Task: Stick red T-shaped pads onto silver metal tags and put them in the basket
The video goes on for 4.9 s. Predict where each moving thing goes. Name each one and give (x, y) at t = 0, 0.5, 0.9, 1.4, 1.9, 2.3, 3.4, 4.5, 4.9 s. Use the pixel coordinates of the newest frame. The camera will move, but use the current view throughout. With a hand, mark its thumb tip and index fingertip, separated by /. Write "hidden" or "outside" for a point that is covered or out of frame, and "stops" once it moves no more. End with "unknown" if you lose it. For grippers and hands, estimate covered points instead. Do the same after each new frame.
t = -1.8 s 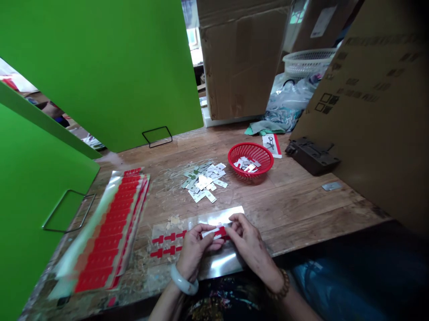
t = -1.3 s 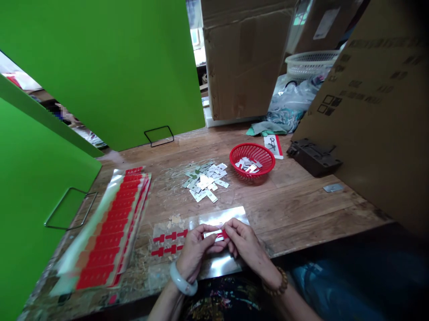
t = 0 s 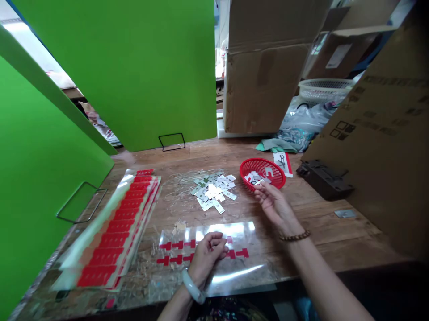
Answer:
silver metal tag: (219, 207) (217, 206) (217, 204) (218, 214) (220, 228) (230, 232) (230, 234) (230, 235) (224, 241)
left hand: (227, 241)/(223, 236) (227, 241)/(224, 237) (227, 241)/(224, 237) (228, 241)/(224, 238) (226, 228)/(225, 231) (234, 234)/(231, 238) (235, 233)/(231, 236) (234, 233)/(231, 235) (230, 241)/(227, 233)
right hand: (260, 185)/(257, 188) (220, 209)/(220, 208) (224, 207)/(221, 208) (227, 205)/(222, 207) (228, 235)/(231, 236) (255, 250)/(248, 249) (248, 254)/(246, 257) (252, 257)/(252, 266) (247, 253)/(251, 255)

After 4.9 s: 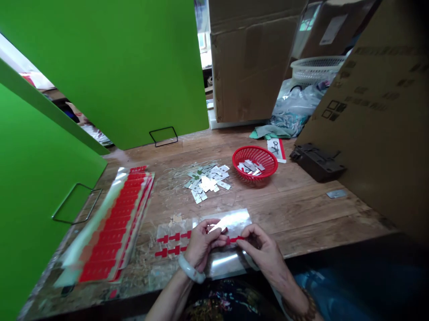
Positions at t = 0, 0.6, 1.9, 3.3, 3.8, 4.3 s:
silver metal tag: (217, 229) (222, 237) (224, 237) (219, 232) stops
red T-shaped pad: (235, 239) (229, 239) (230, 238) (227, 231) stops
left hand: (223, 229)/(220, 222) (228, 243)/(226, 231) (231, 244)/(229, 231) (227, 232)/(223, 227) stops
right hand: (238, 239)/(243, 240) (238, 235)/(239, 239) (239, 237)/(238, 240) (234, 231)/(233, 236) stops

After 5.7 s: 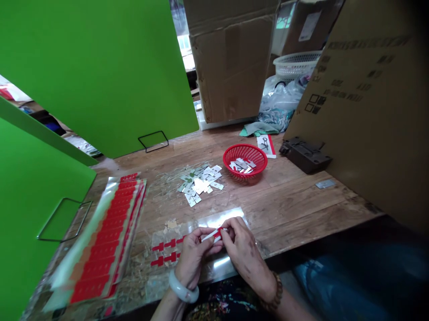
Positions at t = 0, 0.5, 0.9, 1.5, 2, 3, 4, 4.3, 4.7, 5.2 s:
silver metal tag: hidden hidden hidden hidden (184, 212) (185, 211) (201, 224) (201, 225) (200, 225) (198, 216)
left hand: (218, 237)/(215, 231) (212, 238)/(211, 231) (214, 239)/(212, 232) (216, 234)/(212, 234) (215, 232)/(210, 231) (189, 213)/(188, 212) (204, 222)/(202, 223) (205, 225)/(203, 225) (203, 223)/(202, 224) (203, 215)/(200, 216)
right hand: (225, 231)/(223, 231) (226, 222)/(223, 232) (218, 228)/(219, 237) (213, 238)/(219, 235) (213, 235)/(217, 234) (223, 218)/(223, 218) (221, 228)/(217, 231) (222, 230)/(220, 236) (222, 229)/(219, 229) (218, 223)/(216, 227)

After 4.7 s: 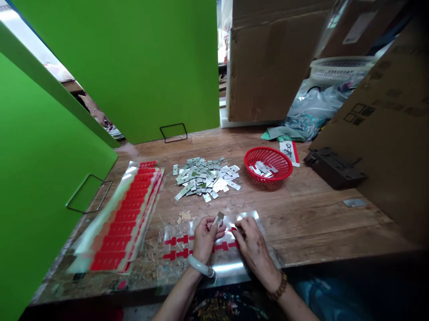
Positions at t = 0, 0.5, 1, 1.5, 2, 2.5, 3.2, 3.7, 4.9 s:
silver metal tag: (218, 220) (216, 212) (215, 214) (224, 225) (233, 234) (235, 233) (235, 233) (233, 233) (228, 230)
clear plastic sheet with red pads: (214, 249) (213, 238) stops
left hand: (220, 219)/(217, 220) (219, 211)/(215, 212) (217, 212)/(214, 212) (226, 228)/(223, 218) (234, 240)/(232, 228) (237, 240)/(234, 229) (238, 240)/(235, 229) (239, 238)/(234, 230) (236, 231)/(230, 226)
right hand: (237, 229)/(234, 228) (234, 222)/(232, 225) (233, 229)/(233, 234) (244, 227)/(248, 231) (242, 233)/(245, 238) (243, 235)/(245, 239) (242, 234)/(244, 239) (242, 235)/(243, 239) (243, 228)/(241, 233)

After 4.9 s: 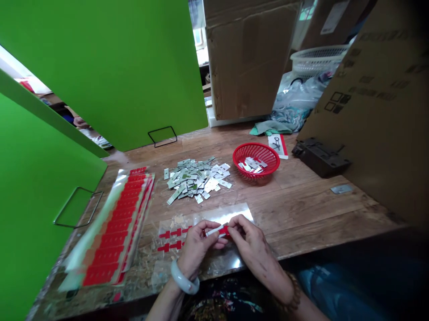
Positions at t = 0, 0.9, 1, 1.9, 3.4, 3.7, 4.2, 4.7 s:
silver metal tag: (215, 231) (214, 232) (214, 232) (213, 233) (215, 234) (213, 235) (252, 155) (249, 160)
silver metal tag: (173, 198) (173, 198) (173, 198) (173, 198) (173, 198) (173, 198) (173, 198) (189, 206)
red T-shaped pad: (224, 230) (223, 231) (222, 231) (220, 232) (224, 233) (219, 237) (254, 162) hidden
left hand: (224, 231)/(220, 226) (224, 232)/(219, 227) (224, 232)/(219, 227) (220, 234)/(217, 229) (222, 233)/(219, 231) (222, 233)/(218, 232) (178, 199)/(178, 194) (175, 193)/(179, 193)
right hand: (232, 227)/(230, 233) (231, 227)/(228, 231) (230, 227)/(228, 231) (228, 228)/(225, 231) (219, 236)/(224, 235) (220, 232)/(224, 237) (254, 164)/(253, 165) (234, 220)/(233, 220)

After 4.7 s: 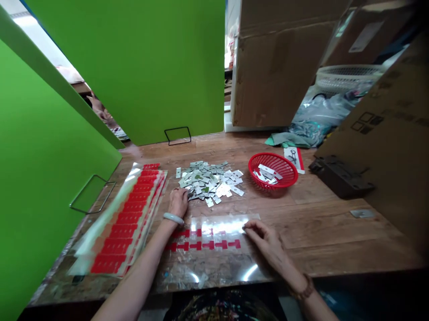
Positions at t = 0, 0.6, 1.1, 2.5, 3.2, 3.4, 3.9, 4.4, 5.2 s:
silver metal tag: (202, 209) (226, 225) (226, 233) (225, 235) (226, 230) (225, 232) (229, 238) (233, 241) (232, 239)
left hand: (188, 193)/(191, 193) (225, 222)/(225, 227) (227, 230)/(227, 234) (227, 234)/(225, 236) (226, 229)/(226, 230) (226, 230)/(227, 228) (232, 240)/(232, 235) (235, 244)/(235, 236) (235, 243)/(235, 235)
right hand: (247, 229)/(246, 229) (243, 243)/(240, 250) (242, 244)/(239, 250) (242, 243)/(239, 247) (242, 250)/(239, 256) (246, 244)/(246, 248) (243, 236)/(246, 239) (243, 241)/(243, 244) (244, 240)/(243, 243)

